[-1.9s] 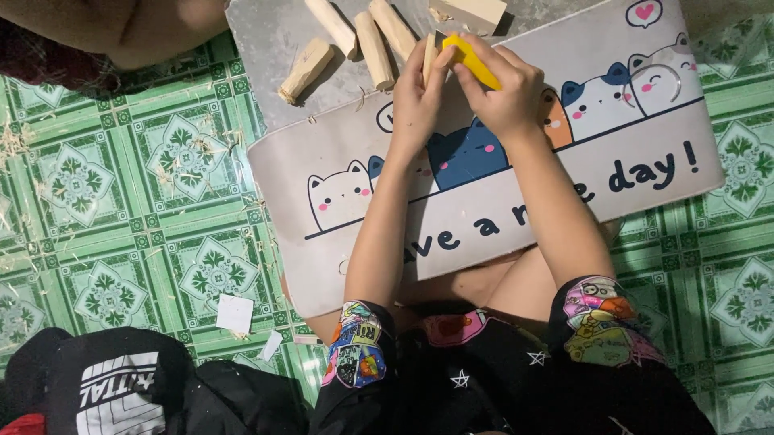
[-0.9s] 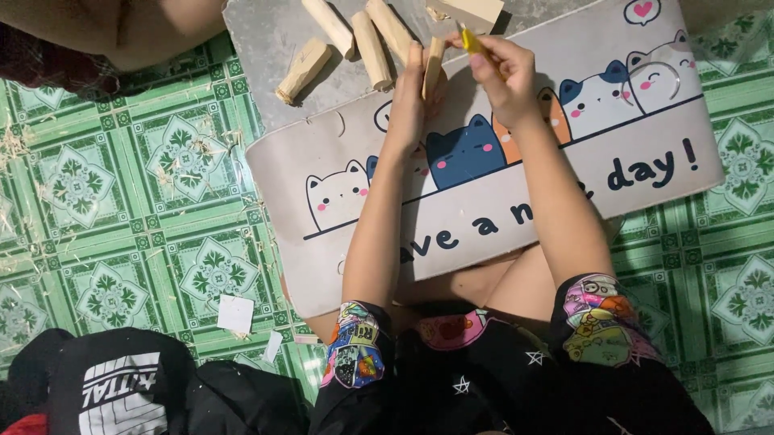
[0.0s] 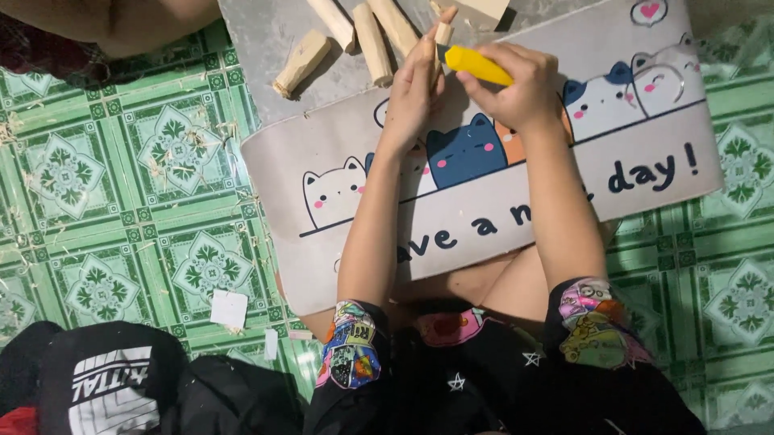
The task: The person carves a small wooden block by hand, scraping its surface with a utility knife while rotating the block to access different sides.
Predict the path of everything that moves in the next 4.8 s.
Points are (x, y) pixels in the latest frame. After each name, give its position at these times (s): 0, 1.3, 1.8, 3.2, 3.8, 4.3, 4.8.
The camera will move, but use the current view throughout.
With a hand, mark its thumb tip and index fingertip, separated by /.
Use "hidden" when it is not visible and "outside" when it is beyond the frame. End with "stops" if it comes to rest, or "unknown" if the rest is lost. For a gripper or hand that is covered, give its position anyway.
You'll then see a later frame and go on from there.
yellow utility knife: (476, 65) (483, 33) (530, 16) (455, 76) (500, 27) (464, 71) (504, 36)
slim whittled wooden stick: (440, 51) (422, 49) (457, 40) (423, 36) (443, 44) (428, 30) (435, 34)
left hand: (425, 52)/(443, 18) (418, 40)/outside (401, 38)/(420, 13) (405, 43)/(417, 9) (424, 53)/(434, 20) (405, 43)/(425, 10) (414, 42)/(431, 14)
right hand: (457, 71)/(473, 54) (446, 82)/(474, 53) (487, 33)/(510, 24) (442, 82)/(452, 61) (481, 31)/(495, 14) (447, 75)/(460, 54) (486, 39)/(492, 24)

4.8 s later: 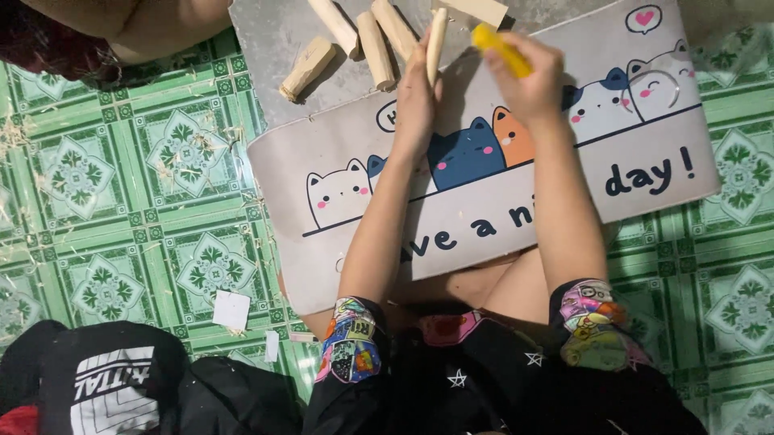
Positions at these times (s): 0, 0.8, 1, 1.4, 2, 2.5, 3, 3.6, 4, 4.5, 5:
yellow utility knife: (501, 50) (476, 71) (512, 35) (475, 77) (478, 72) (569, 24) (482, 74) (485, 74) (486, 70) (535, 33) (486, 71)
slim whittled wooden stick: (435, 48) (441, 47) (451, 58) (441, 51) (445, 51) (479, 73) (447, 55) (450, 54) (450, 53) (465, 63) (451, 51)
left hand: (415, 56)/(432, 29) (423, 57)/(439, 28) (430, 62)/(448, 39) (424, 63)/(439, 34) (431, 64)/(442, 37) (452, 79)/(471, 59) (432, 66)/(446, 47) (433, 71)/(443, 47) (434, 69)/(446, 46) (446, 70)/(468, 57) (433, 63)/(449, 37)
right hand: (483, 52)/(490, 38) (456, 75)/(472, 55) (487, 44)/(501, 29) (459, 81)/(470, 60) (460, 75)/(474, 56) (537, 15)/(542, 24) (465, 79)/(478, 59) (464, 76)/(481, 58) (465, 71)/(485, 53) (516, 33)/(528, 27) (469, 76)/(481, 60)

